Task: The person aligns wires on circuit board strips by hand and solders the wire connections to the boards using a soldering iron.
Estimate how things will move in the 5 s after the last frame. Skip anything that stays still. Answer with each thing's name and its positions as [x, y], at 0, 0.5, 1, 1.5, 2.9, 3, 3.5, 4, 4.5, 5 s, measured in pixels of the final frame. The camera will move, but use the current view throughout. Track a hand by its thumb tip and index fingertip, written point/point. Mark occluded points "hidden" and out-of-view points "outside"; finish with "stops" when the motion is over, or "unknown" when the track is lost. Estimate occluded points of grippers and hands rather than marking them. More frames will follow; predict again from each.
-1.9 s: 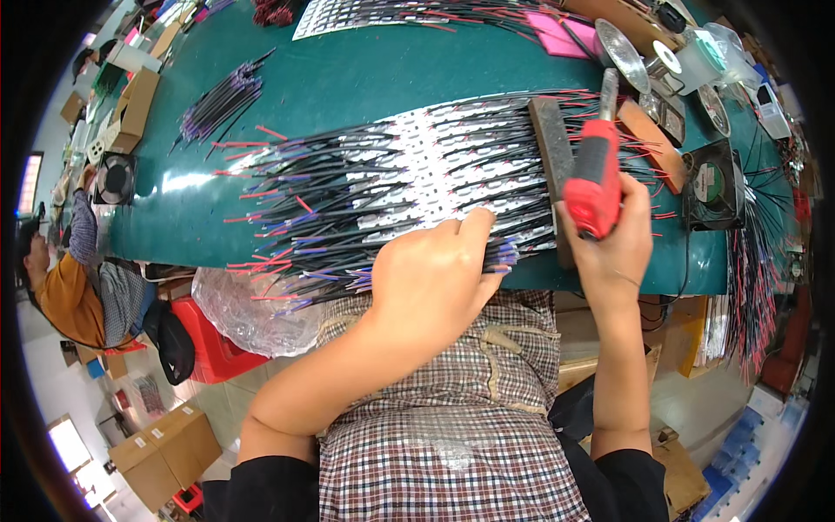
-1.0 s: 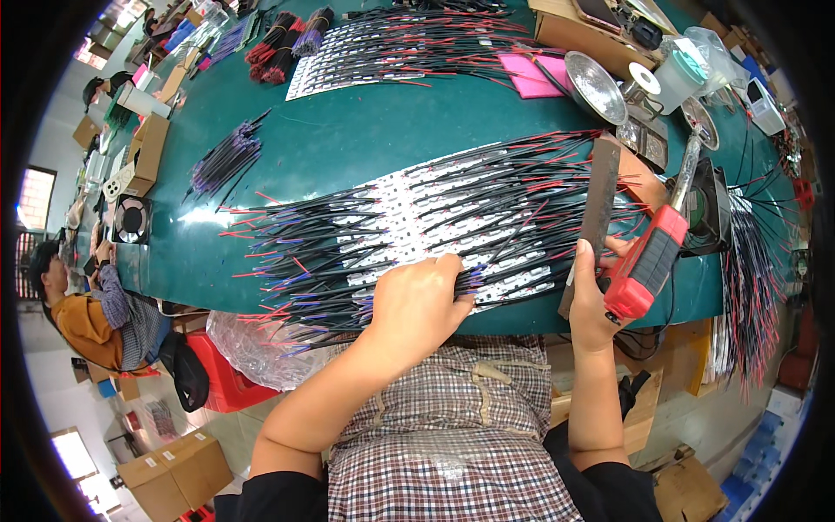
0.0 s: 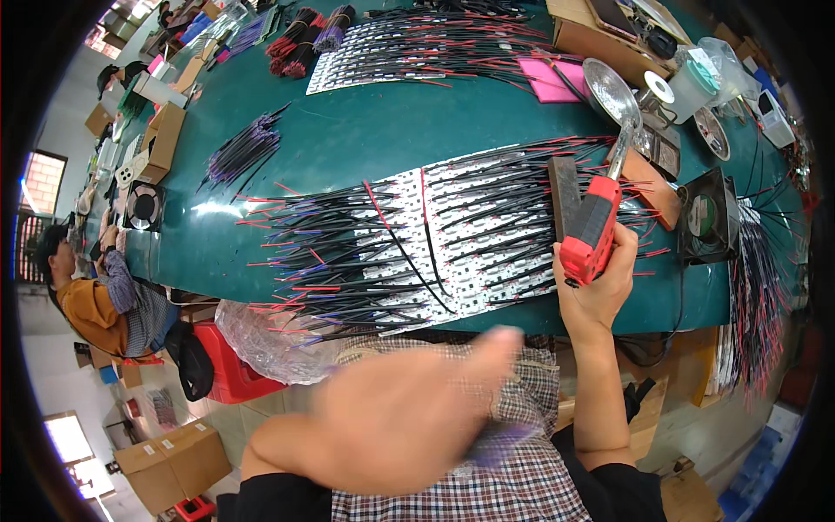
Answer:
red soldering gun: [594, 218] [647, 244] [616, 260] [583, 218] [583, 227] [585, 228] [594, 245] [584, 236] [588, 243] [575, 219]
dark metal weight bar: [565, 209] [597, 224] [584, 213] [565, 198] [564, 201] [565, 199] [572, 207] [562, 202] [567, 206] [558, 194]
small bunch of purple-tipped black wires: [496, 444] [441, 289] [461, 300] [420, 288] [457, 231] [451, 227] [447, 235] [456, 221] [445, 214] [379, 232]
left hand: [448, 400]/[495, 346] [426, 303]/[422, 283] [439, 317]/[450, 246] [416, 308]/[392, 270] [438, 249]/[441, 210] [431, 248]/[437, 204] [434, 254]/[427, 196] [449, 240]/[435, 187] [445, 226]/[387, 174] [382, 249]/[347, 199]
right hand: [562, 246]/[607, 219] [584, 248]/[632, 242] [572, 254]/[622, 253] [561, 255]/[599, 223] [563, 259]/[596, 231] [561, 256]/[597, 230] [562, 255]/[607, 241] [558, 252]/[596, 233] [555, 255]/[601, 239] [558, 258]/[594, 223]

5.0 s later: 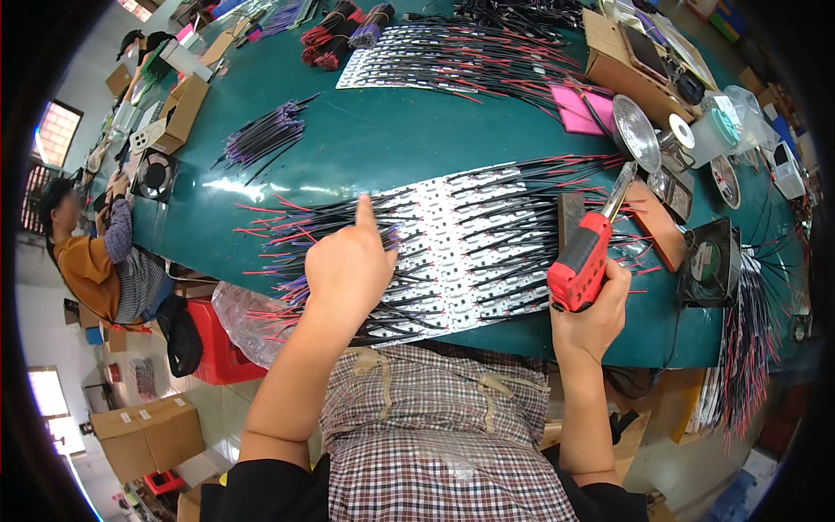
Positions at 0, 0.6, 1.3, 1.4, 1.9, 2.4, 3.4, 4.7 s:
red soldering gun: [583, 251] [587, 254] [577, 249] [576, 249] [574, 245] [648, 278] [558, 288] [558, 286]
dark metal weight bar: [570, 224] [568, 227] [552, 228] [552, 225] [552, 219] [555, 241] stops
small bunch of purple-tipped black wires: [390, 239] [413, 230] [422, 250] [404, 252] [274, 251] [435, 186] [440, 187] [452, 182]
left hand: [391, 255]/[362, 201] [385, 235]/[383, 200] [389, 263]/[404, 209] [373, 265]/[390, 212] [260, 266]/[269, 217] [428, 198]/[415, 181] [438, 198]/[425, 188] [436, 191]/[428, 183]
right hand: [562, 286]/[601, 258] [563, 283]/[598, 260] [554, 283]/[589, 250] [554, 284]/[589, 251] [552, 283]/[589, 250] [578, 322]/[608, 284] [513, 329]/[517, 315] [511, 325]/[518, 309]

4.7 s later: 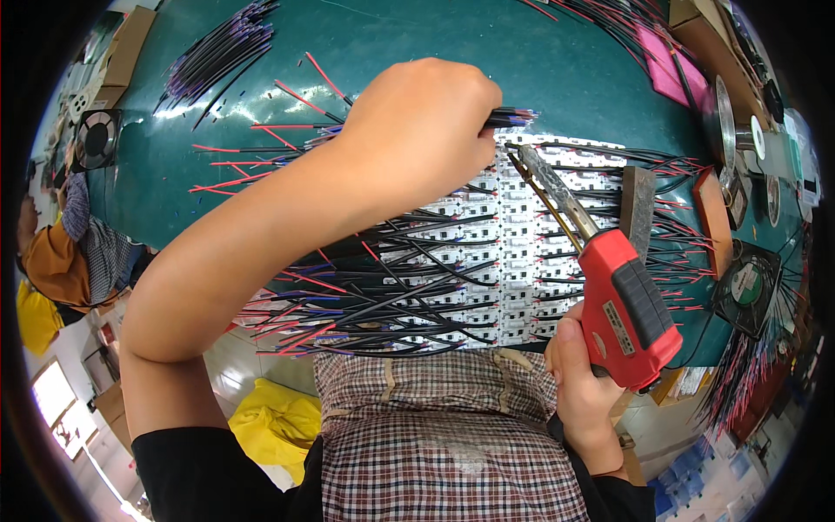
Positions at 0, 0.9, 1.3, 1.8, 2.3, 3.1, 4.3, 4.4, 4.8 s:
red soldering gun: [620, 287] [625, 296] [641, 297] [637, 313] [611, 306] [615, 313] [621, 328] [623, 321] [633, 312]
small bunch of purple-tipped black wires: [505, 119] [520, 129] [502, 107] [496, 136] [499, 149] [510, 149] [519, 158] [520, 154] [538, 96]
left hand: [482, 130]/[467, 115] [478, 140]/[464, 125] [486, 131]/[467, 111] [486, 147]/[470, 121] [483, 164]/[459, 145] [482, 166]/[468, 140] [480, 173]/[465, 155] [483, 173]/[469, 156] [504, 115]/[487, 102]
right hand: [558, 322]/[568, 302] [560, 330]/[573, 310] [578, 328]/[589, 308] [574, 342]/[588, 315] [546, 345]/[556, 323] [556, 342]/[564, 330] [564, 349]/[573, 328] [568, 347]/[578, 327] [591, 333]/[601, 312]

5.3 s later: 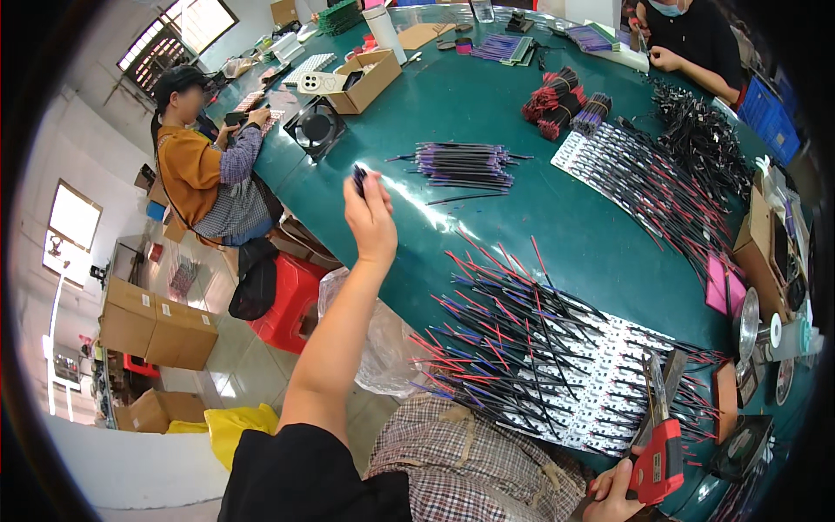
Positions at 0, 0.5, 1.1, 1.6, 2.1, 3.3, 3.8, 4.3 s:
red soldering gun: [659, 449] [659, 457] [652, 452] [627, 457] [621, 451] [625, 456] [626, 463] [639, 468]
small bunch of purple-tipped black wires: [360, 180] [364, 150] [609, 328] [602, 333] [605, 336] [616, 336] [617, 340] [619, 332]
left hand: [369, 174]/[378, 174] [376, 153]/[383, 157] [598, 327]/[592, 310] [590, 342]/[585, 325] [590, 342]/[583, 328] [591, 340]/[587, 327] [590, 341]/[584, 328] [603, 338]/[593, 326]
right hand: [626, 460]/[633, 452] [624, 466]/[630, 464] [614, 461]/[626, 448] [588, 468]/[604, 451] [582, 461]/[587, 457] [576, 468]/[587, 457] [569, 473]/[582, 463] [597, 472]/[609, 463]

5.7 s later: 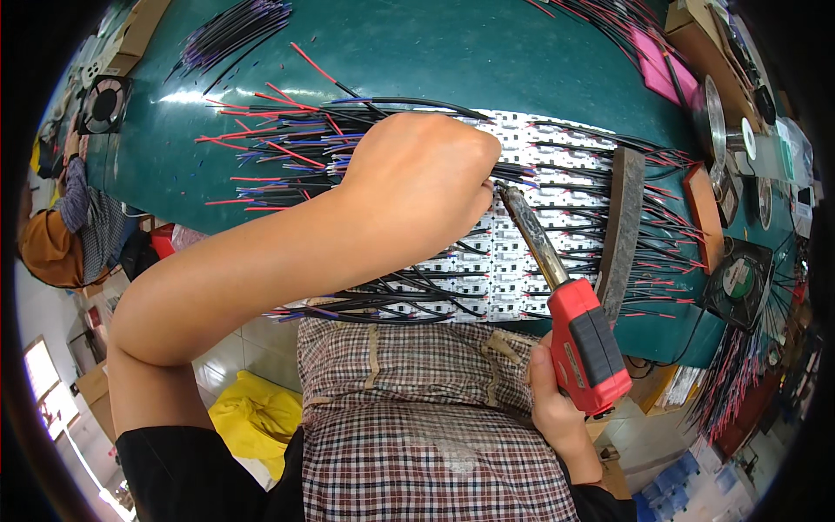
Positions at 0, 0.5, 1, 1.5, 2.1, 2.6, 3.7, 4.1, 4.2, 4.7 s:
red soldering gun: [582, 329] [594, 335] [587, 334] [588, 341] [580, 335] [686, 313] [703, 265] [708, 246] stops
small bunch of purple-tipped black wires: [511, 172] [514, 169] [519, 176] [532, 192] [525, 177] [513, 155] [434, 313] [427, 314] [429, 316] [443, 300]
left hand: [478, 183]/[458, 170] [480, 180]/[461, 165] [476, 185]/[460, 170] [474, 194]/[462, 178] [476, 187]/[464, 172] [474, 172]/[469, 160] [437, 341]/[449, 324] [433, 344]/[444, 326] [435, 344]/[446, 328] [447, 330]/[458, 304]
right hand: [524, 355]/[537, 334] [531, 360]/[542, 341] [524, 360]/[537, 341] [527, 358]/[540, 339] [522, 356]/[535, 339] [643, 313]/[647, 307] [688, 271]/[681, 265] [687, 267]/[671, 268] [686, 268]/[670, 269] [688, 272]/[676, 265]

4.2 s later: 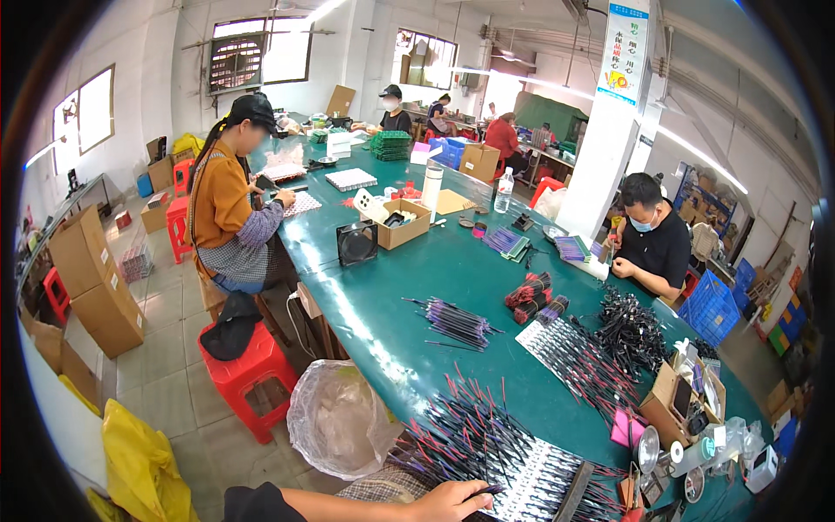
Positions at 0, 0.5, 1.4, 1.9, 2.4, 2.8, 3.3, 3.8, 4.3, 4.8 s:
small bunch of purple-tipped black wires: [489, 491] [496, 489] [505, 496] [501, 495] [503, 497] [505, 498] [507, 499] [491, 500] [437, 402] [498, 477]
left hand: [490, 499]/[487, 503] [495, 498]/[497, 496] [505, 505]/[514, 496] [500, 504]/[508, 495] [524, 503]/[522, 498] [522, 504]/[512, 499] [511, 509]/[512, 499] [494, 508]/[494, 494] [460, 422]/[466, 406] [504, 481]/[498, 475]

